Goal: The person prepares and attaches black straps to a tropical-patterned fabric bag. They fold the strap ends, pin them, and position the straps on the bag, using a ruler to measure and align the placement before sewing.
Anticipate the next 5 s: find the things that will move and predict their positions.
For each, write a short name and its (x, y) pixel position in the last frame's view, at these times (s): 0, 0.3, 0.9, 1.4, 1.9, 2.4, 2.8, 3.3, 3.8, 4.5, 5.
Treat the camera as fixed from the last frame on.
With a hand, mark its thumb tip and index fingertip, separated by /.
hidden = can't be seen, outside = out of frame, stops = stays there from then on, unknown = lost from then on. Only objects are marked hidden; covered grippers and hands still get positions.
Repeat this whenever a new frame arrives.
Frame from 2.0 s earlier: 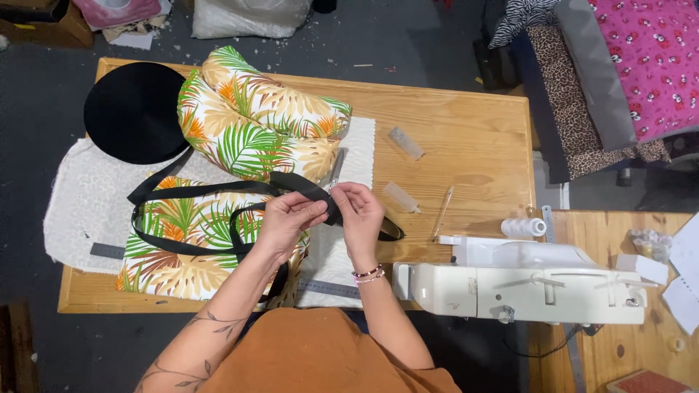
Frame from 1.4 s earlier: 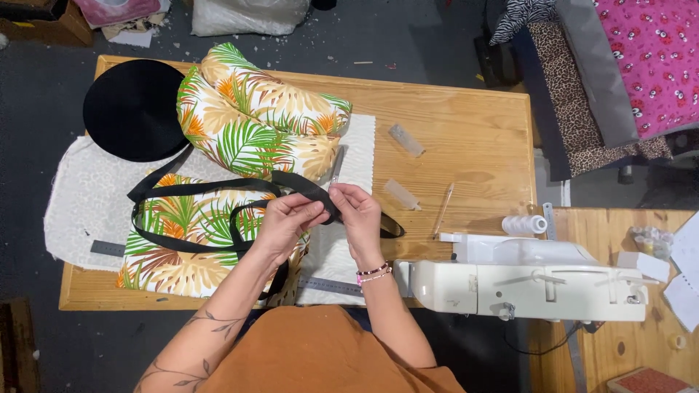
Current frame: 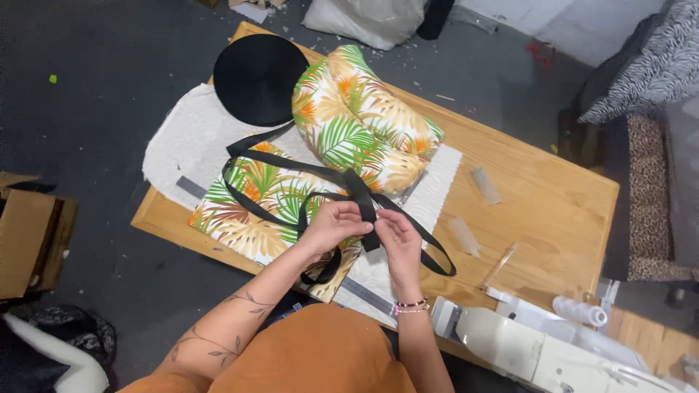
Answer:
black webbing strap: (365, 207) (344, 205) (308, 208) (322, 222) (435, 233) stops
long metal ruler: (366, 296) (366, 296) (366, 296) (366, 296) (366, 296) (366, 296) (366, 296) (366, 296) (366, 296) (366, 296) (278, 253)
left hand: (373, 229)/(367, 217) (345, 228)/(342, 217) (270, 194)/(282, 192) (273, 245)/(279, 242) (237, 155)/(233, 143) (270, 139)/(266, 138) (237, 124)/(236, 124) (221, 93)/(221, 92) (229, 122)/(227, 107) (226, 177)/(218, 180) (194, 210)/(207, 196)
right hand: (377, 220)/(380, 210) (344, 222)/(348, 212) (306, 235)/(331, 213) (278, 240)/(287, 237) (428, 257)/(442, 263) (309, 208)/(321, 199) (308, 206)/(314, 199) (296, 206)/(299, 199) (336, 220)/(342, 215) (344, 294)/(356, 274) (342, 295)/(349, 283)

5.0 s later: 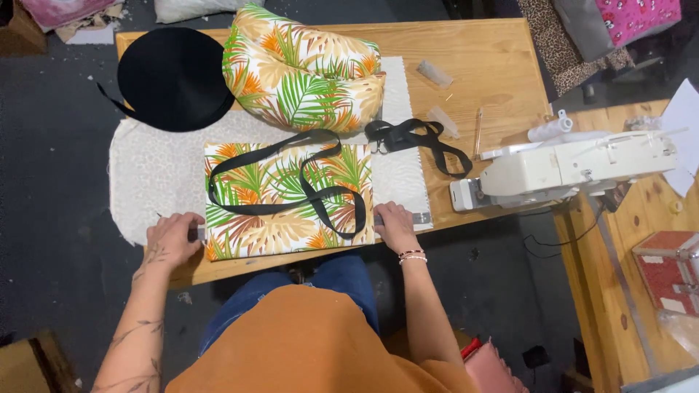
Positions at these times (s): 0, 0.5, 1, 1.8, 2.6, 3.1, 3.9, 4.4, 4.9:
black webbing strap loop: (300, 186) (300, 186) (300, 186) (300, 186) (300, 186) (283, 179) (312, 194) (327, 179) (311, 154)
padded tropical-print fabric piece: (303, 74) (303, 74) (303, 74) (303, 74) (303, 74) (303, 74) (303, 71) (296, 84) (296, 91)
long metal ruler: (306, 226) (311, 262) (319, 257) (89, 185) (223, 138) (246, 138) stops
left hand: (198, 243)/(200, 224) (203, 272)/(202, 264) (216, 260)/(202, 274) outside (176, 140)/(140, 130) (204, 152)/(202, 148) (313, 130)/(309, 79) (309, 75)/(316, 41) (304, 89)/(305, 48)
right hand: (375, 229)/(375, 217) (391, 243)/(387, 247) (394, 248)/(396, 234) (185, 164)/(178, 149) (277, 145)/(280, 142) (286, 139)/(289, 135) (349, 203)/(344, 176) (348, 171)/(358, 141) (333, 125)/(345, 129)

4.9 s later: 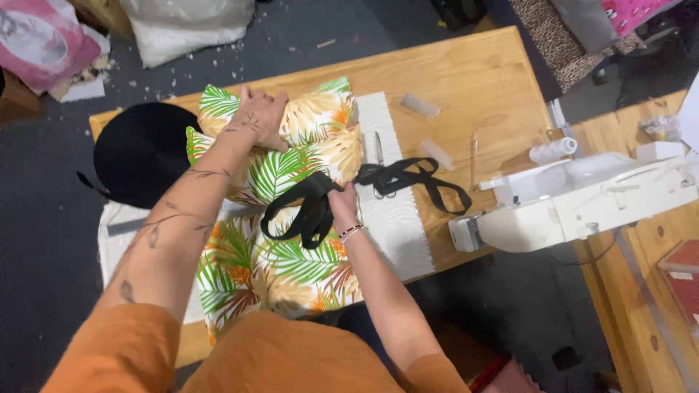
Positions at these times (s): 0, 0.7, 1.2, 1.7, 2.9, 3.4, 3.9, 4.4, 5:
black webbing strap loop: (303, 210) (329, 312) (335, 319) (394, 336) outside (382, 391) (342, 378) (317, 387) (255, 294)
padded tropical-print fabric piece: (282, 142) (281, 250) (278, 258) (276, 269) stops
left hand: (286, 151)/(282, 108) (294, 266)/(299, 216) (301, 289)/(294, 242) (380, 357)/(377, 343) outside outside outside outside (143, 378)/(138, 369)
right hand: (321, 179)/(336, 177) (344, 279)/(357, 275) (359, 298)/(372, 285) (406, 318)/(408, 308) (425, 346)/(419, 342) (420, 327)/(405, 315) (451, 331)/(471, 286) (527, 332)/(515, 350) (382, 193)/(391, 214)

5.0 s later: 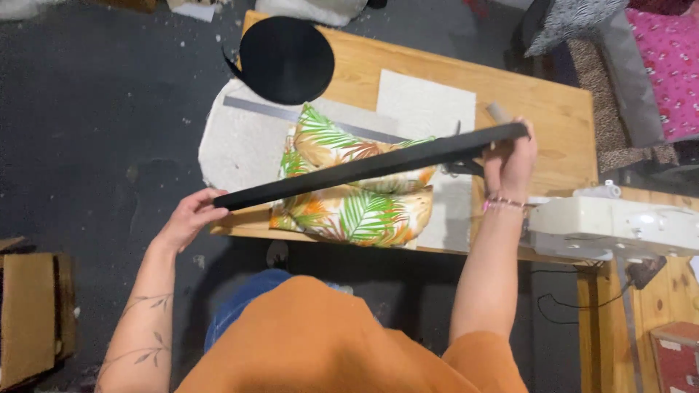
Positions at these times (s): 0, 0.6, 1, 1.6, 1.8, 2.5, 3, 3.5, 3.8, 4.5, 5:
black webbing strap loop: (369, 167) (332, 131) (306, 128) (294, 132) (295, 132) (285, 139) (280, 140) (279, 133) (282, 136) (318, 109) (319, 113)
left hand: (228, 212)/(225, 204) (216, 197)/(211, 210) (234, 222)/(221, 204) (245, 211)/(239, 197) (243, 212)/(241, 206) (255, 204)/(248, 193) (282, 178)/(271, 182) (261, 175)/(258, 180) (280, 179)/(269, 179) (285, 185)/(284, 192) (287, 188)/(278, 201)
right hand: (516, 115)/(517, 133) (460, 47)/(436, 69) (396, 21)/(380, 29) (376, 75)/(367, 62) (379, 85)/(370, 73) (331, 129)/(332, 136) (323, 127)/(326, 137) (320, 128)/(310, 132) (322, 131)/(315, 131) (324, 122)/(320, 113) (325, 126)/(325, 122)

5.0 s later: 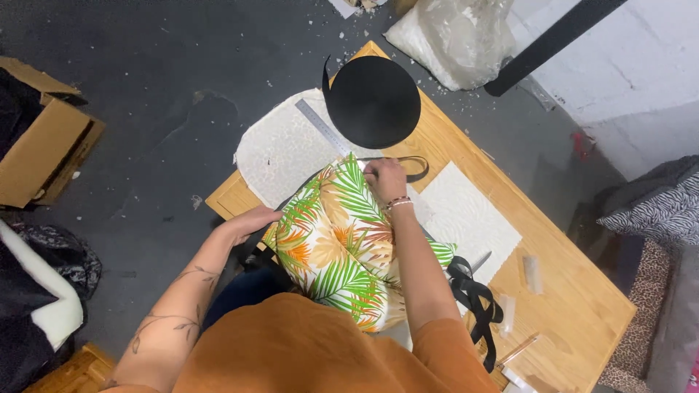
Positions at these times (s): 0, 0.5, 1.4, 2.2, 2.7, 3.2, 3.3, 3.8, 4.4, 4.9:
black webbing strap loop: (366, 165) (369, 170) (331, 168) (329, 172) (378, 220) (361, 231) (353, 234) (352, 233) (352, 236) (358, 235)
left hand: (292, 211)/(279, 214) (289, 236)/(286, 233) (291, 225)/(298, 213) (322, 213)/(326, 180) (355, 254)/(358, 234) (266, 244)/(263, 233) (266, 240)/(254, 234) (279, 258)/(273, 250) (296, 272)/(290, 264) (291, 269)/(287, 262)
right hand: (364, 177)/(367, 174) (393, 205)/(392, 199) (365, 168)/(365, 151) (369, 171)/(368, 153) (413, 163)/(414, 160) (444, 191)/(445, 188) (429, 182)/(433, 176) (377, 196)/(377, 195) (396, 184)/(394, 188) (395, 184)/(392, 181)

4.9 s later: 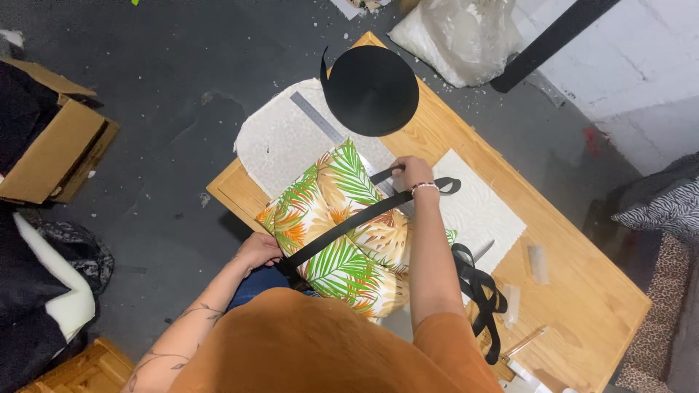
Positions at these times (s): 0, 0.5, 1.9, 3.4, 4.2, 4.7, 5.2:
black webbing strap: (479, 291) (479, 291) hidden (493, 296) (535, 350) (501, 343) (429, 282)
black webbing strap loop: (355, 221) (367, 220) (385, 173) (424, 215) stops
left hand: (289, 256)/(286, 250) (272, 238)/(273, 241) (343, 215)/(352, 198) (384, 263)/(392, 260) (463, 316)/(465, 321) (510, 284)/(524, 286) (419, 223)/(417, 240)
right hand: (393, 172)/(390, 169) (433, 166)/(450, 174) (448, 109)/(459, 96) (482, 293)/(487, 290) (535, 376)/(523, 369) (429, 360)/(424, 360) (406, 341)/(409, 329)

